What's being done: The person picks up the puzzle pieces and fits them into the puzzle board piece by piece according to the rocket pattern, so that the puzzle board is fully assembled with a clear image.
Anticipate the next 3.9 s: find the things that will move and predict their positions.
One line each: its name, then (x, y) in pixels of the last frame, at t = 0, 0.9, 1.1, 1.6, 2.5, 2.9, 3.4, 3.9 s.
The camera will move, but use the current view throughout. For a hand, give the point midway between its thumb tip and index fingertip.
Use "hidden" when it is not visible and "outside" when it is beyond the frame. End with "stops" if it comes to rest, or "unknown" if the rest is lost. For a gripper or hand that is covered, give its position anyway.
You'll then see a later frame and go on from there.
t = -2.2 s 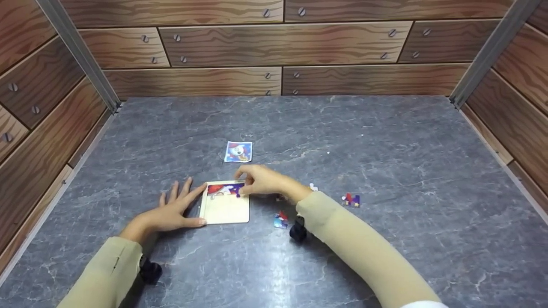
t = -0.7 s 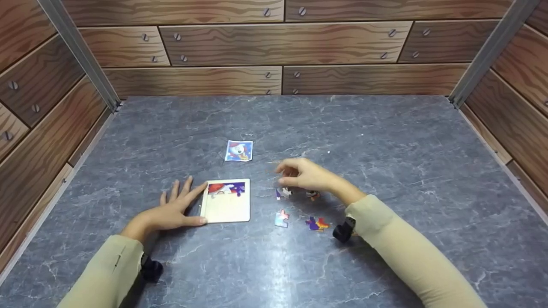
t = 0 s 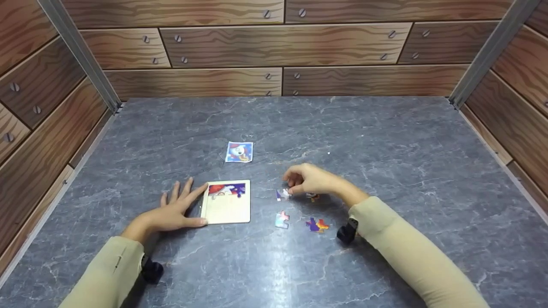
purple and white puzzle piece: (283, 194) (283, 195) (282, 195) (283, 192) (275, 184) (269, 184) (256, 186) (241, 189)
right hand: (294, 191) (293, 199) (292, 199) (292, 196) (285, 189) (279, 189) (267, 191) (253, 193)

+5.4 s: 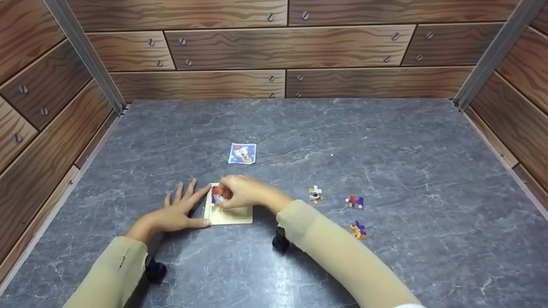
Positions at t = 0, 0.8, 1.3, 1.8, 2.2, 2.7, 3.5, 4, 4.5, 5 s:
right hand: (233, 204) (231, 207) (231, 206) (229, 208) (229, 204) (233, 198) (257, 193) (278, 188) (300, 185) (319, 184)

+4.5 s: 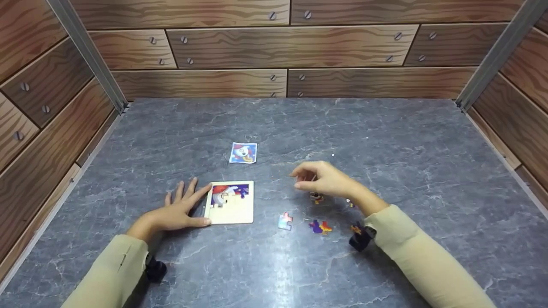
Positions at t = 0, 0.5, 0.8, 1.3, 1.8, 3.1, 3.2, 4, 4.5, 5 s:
white and orange puzzle piece: (317, 198) (317, 198) (317, 198) (317, 198) (317, 194) (315, 194) (315, 194) (315, 194) (315, 189) (300, 190)
right hand: (301, 185) (320, 184) (328, 188) (329, 194) (327, 197) (324, 199) (324, 199) (326, 198) (326, 196) (311, 196)

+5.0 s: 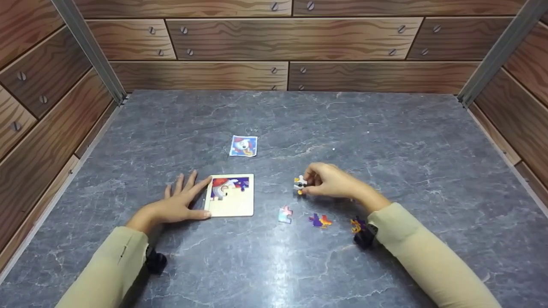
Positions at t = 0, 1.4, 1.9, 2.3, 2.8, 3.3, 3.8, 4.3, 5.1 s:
white and orange puzzle piece: (301, 184) (257, 187) (241, 189) (234, 190) (230, 194) stops
right hand: (311, 190) (270, 192) (256, 194) (249, 194) (244, 198) (245, 201) (242, 197) (239, 198) (239, 202)

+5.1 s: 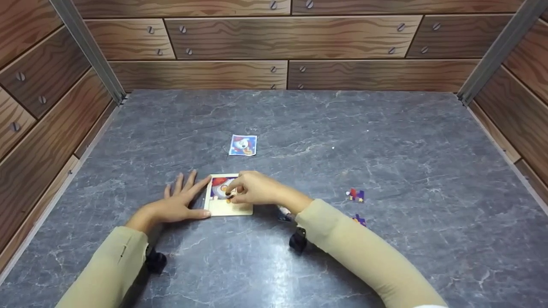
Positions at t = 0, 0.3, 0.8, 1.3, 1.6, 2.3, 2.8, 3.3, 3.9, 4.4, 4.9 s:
right hand: (239, 201) (246, 198) (262, 196) (278, 191) (288, 191) (312, 185) (336, 181) (359, 186) (367, 199) stops

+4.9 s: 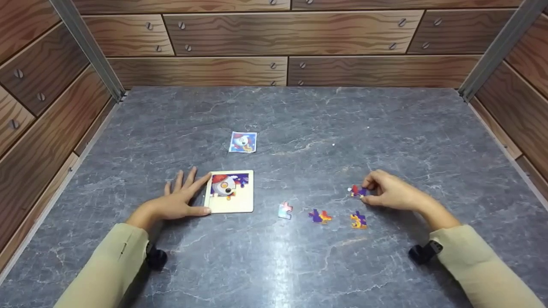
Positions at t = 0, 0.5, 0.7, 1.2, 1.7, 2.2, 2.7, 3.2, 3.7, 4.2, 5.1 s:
red and purple puzzle piece: (358, 191) (360, 185) (359, 185) (350, 184) (336, 183) (315, 181) (295, 185) (279, 189) (264, 190) (250, 183) (241, 188)
right hand: (368, 198) (371, 193) (370, 192) (361, 192) (347, 190) (329, 189) (310, 191) (294, 194) (278, 195) (266, 189) (257, 193)

